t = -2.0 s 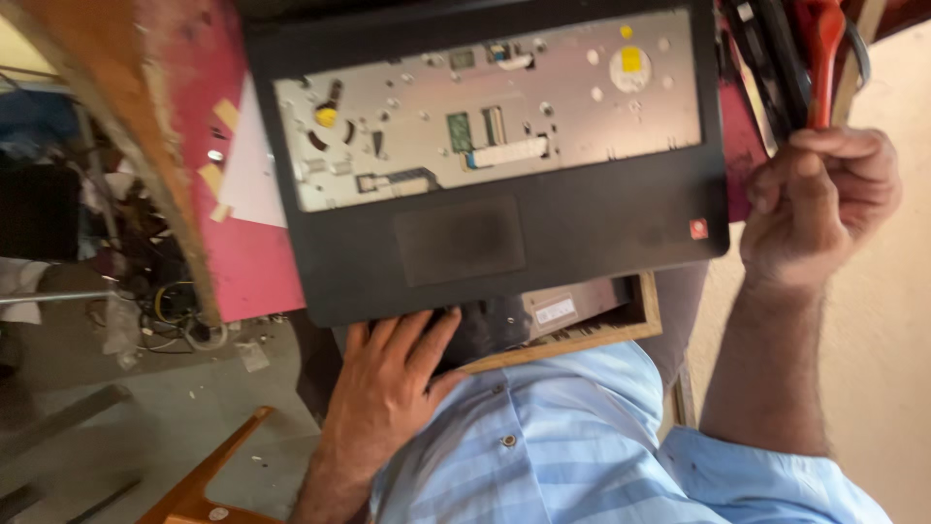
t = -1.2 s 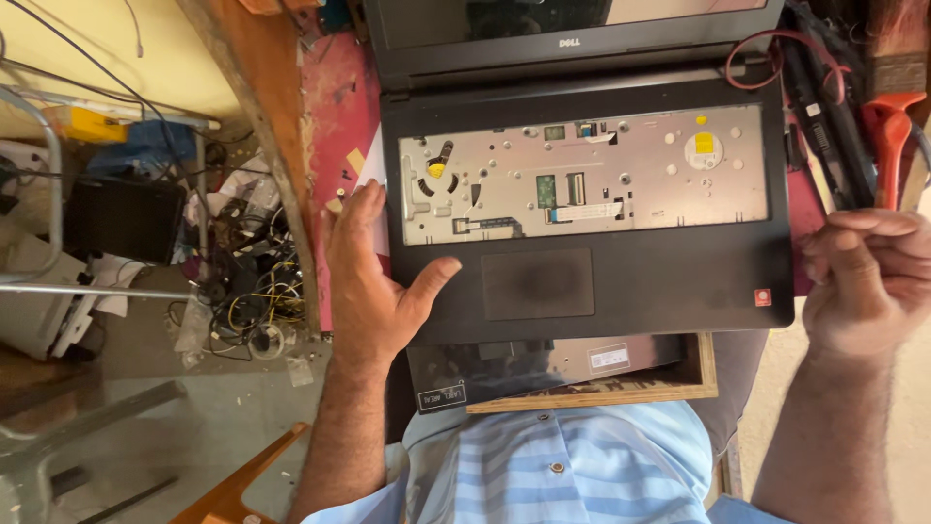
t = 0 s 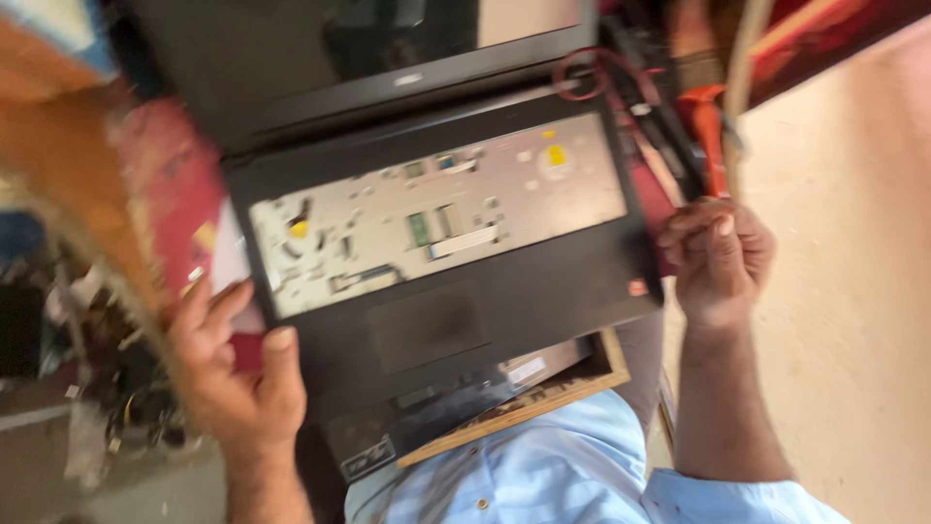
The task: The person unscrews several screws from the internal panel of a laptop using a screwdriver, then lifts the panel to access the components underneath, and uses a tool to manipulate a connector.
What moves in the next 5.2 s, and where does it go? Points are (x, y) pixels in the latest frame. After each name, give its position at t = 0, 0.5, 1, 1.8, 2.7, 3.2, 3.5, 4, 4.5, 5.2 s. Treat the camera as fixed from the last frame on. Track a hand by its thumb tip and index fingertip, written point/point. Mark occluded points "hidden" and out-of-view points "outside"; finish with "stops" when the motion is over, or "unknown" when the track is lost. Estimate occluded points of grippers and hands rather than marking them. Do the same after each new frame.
thin screwdriver with black handle: hidden hidden (634, 136) (548, 130) (479, 139) (480, 127) (477, 126) (476, 131) (479, 125) (460, 119)
left hand: (291, 333)/(220, 297) (279, 321)/(208, 290) (279, 328)/(211, 292) (275, 339)/(208, 293) (278, 329)/(200, 284) (290, 321)/(209, 285) (293, 319)/(202, 284) (301, 313)/(215, 300) (474, 158)/(468, 143) (475, 128)/(458, 132)
right hand: (723, 219)/(687, 227) (683, 225)/(674, 203) (641, 186)/(634, 159) (586, 128)/(570, 119) (479, 112)/(516, 100) (473, 105)/(481, 80) (467, 103)/(479, 91) (463, 120)/(479, 85) (475, 109)/(469, 69) (454, 109)/(432, 79)

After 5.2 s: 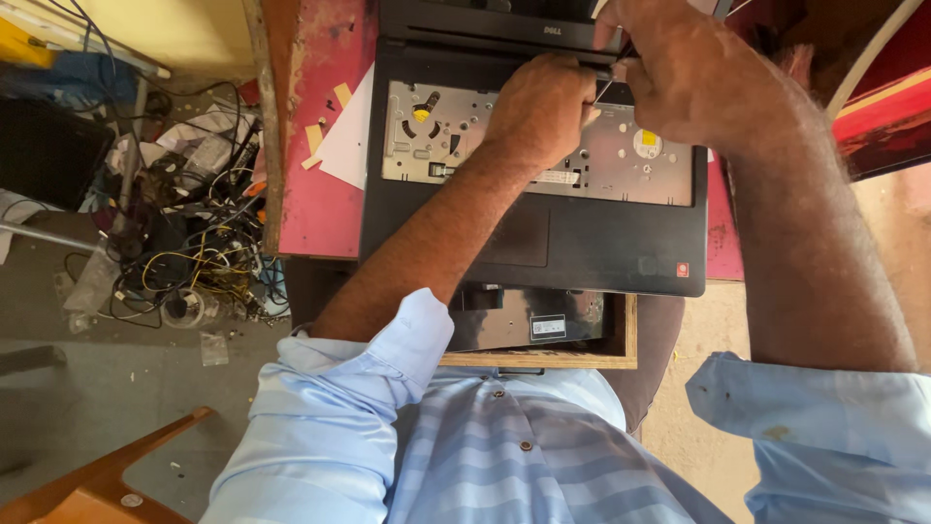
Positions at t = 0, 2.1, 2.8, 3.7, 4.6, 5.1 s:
thin screwdriver with black handle: (614, 76) hidden (765, 233) (750, 239) (755, 235) (685, 111)
left hand: (593, 113)/(578, 110) (593, 117)/(580, 101) (577, 102)/(572, 87) (562, 102)/(561, 105) (563, 63)/(578, 44) (414, 192)/(395, 148)

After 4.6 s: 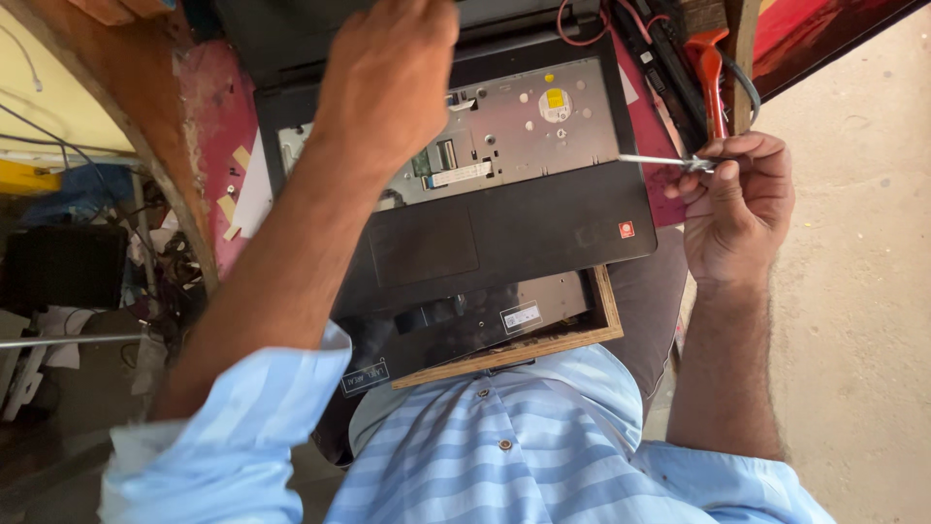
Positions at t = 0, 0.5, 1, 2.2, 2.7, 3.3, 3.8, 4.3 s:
thin screwdriver with black handle: (695, 164) (542, 69) (515, 95) (494, 100) (495, 105) (497, 102) (491, 96) (498, 100)
left hand: (431, 52)/(438, 28) (325, 225)/(289, 190) (326, 219)/(293, 192) stops
right hand: (721, 163)/(731, 158) (570, 63)/(579, 52) (523, 84)/(536, 76) (498, 93)/(494, 85) (489, 98)/(489, 71) (494, 95)/(496, 69) (504, 90)/(489, 71) (506, 84)/(510, 54)

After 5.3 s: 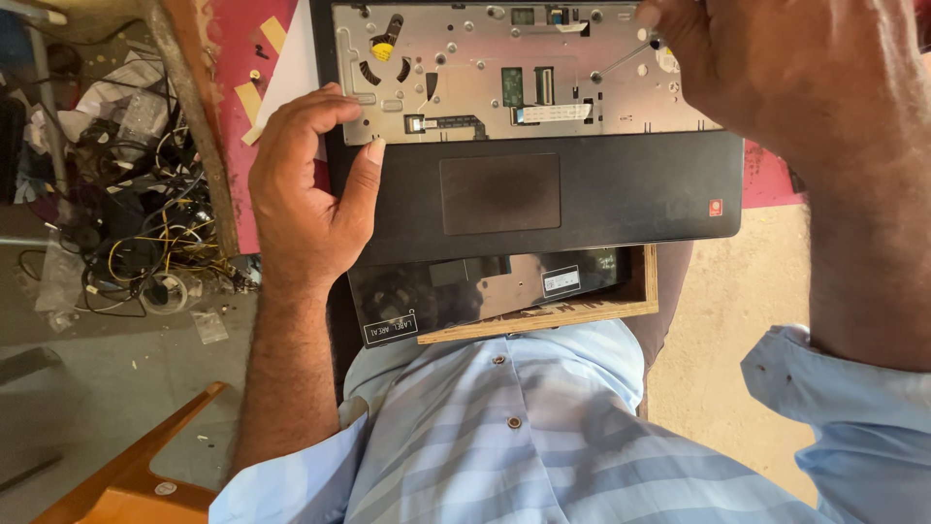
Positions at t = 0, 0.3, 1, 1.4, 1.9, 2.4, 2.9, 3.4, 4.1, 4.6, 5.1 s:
thin screwdriver with black handle: (649, 45) (651, 45) (662, 40) (662, 37) (665, 31) (640, 77) (643, 71) (647, 65) hidden hidden (500, 195)
tiny laptop screw: (595, 77) (598, 78) (596, 75) (595, 79) (599, 76) (597, 79) (598, 74) (599, 70) (589, 84) (376, 162) (380, 158)
left hand: (378, 141)/(355, 113) (379, 143)/(356, 116) (375, 142)/(352, 117) (376, 143)/(354, 125) (377, 144)/(356, 126) (370, 143)/(350, 124) (371, 151)/(346, 123) (367, 151)/(343, 125) (366, 156)/(337, 125) (370, 166)/(357, 156) (369, 159)/(361, 155)
right hand: (707, 24)/(743, 17) (695, 29)/(730, 5) (690, 28)/outside (669, 42)/(710, 8) (681, 43)/(711, 13) (611, 78)/(617, 68) (595, 79)/(623, 71) (621, 66)/(612, 57) (613, 69)/(606, 79) (388, 156)/(390, 152) (416, 183)/(387, 154)

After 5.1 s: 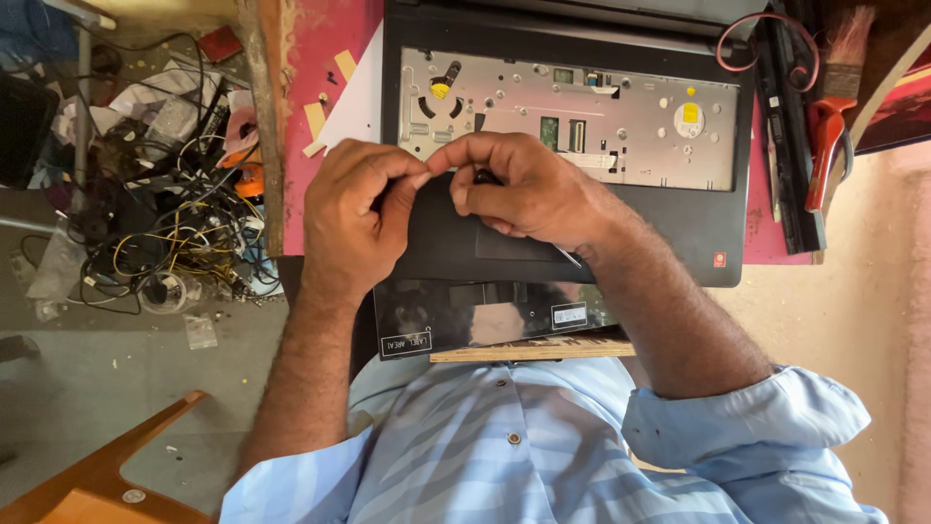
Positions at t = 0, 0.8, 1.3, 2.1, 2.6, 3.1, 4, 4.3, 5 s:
thin screwdriver with black handle: (531, 218) (746, 87) (736, 35) (695, 50) (683, 35) (684, 39) (734, 66) (763, 178) (760, 187)
tiny laptop screw: (429, 172) (303, 104) hidden hidden hidden hidden hidden hidden hidden
left hand: (420, 172)/(415, 166) (297, 117)/(297, 107) (385, 167)/(367, 168) (393, 169)/(376, 173) (391, 168)/(371, 180) (484, 150)/(468, 123) (587, 52)/(585, 46) (583, 56)/(603, 33) (583, 62)/(585, 47)
right hand: (458, 198)/(433, 170) (787, 59)/(837, 32) (758, 23)/outside (713, 27)/outside (710, 60)/(746, 37) (706, 11)/outside (765, 45)/(766, 41) (802, 164)/(794, 168) (790, 174)/(784, 180)

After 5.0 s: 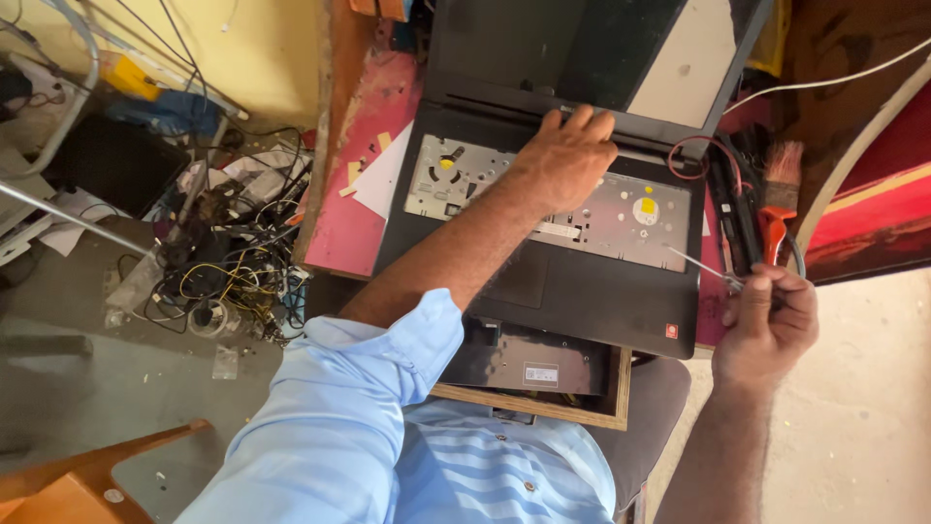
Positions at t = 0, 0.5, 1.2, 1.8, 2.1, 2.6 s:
thin screwdriver with black handle: (736, 282) (738, 296) (735, 307) (765, 323) (722, 238) (571, 149)
left hand: (590, 171)/(592, 162) (607, 177)/(610, 165) (349, 216)/(349, 208) (387, 214)/(384, 200) (429, 237)/(427, 226) (431, 239)/(430, 239)
right hand: (760, 273)/(757, 279) (759, 288)/(763, 287) (766, 313)/(771, 315) (824, 315)/(778, 336) (745, 239)/(752, 253) (573, 148)/(584, 145)

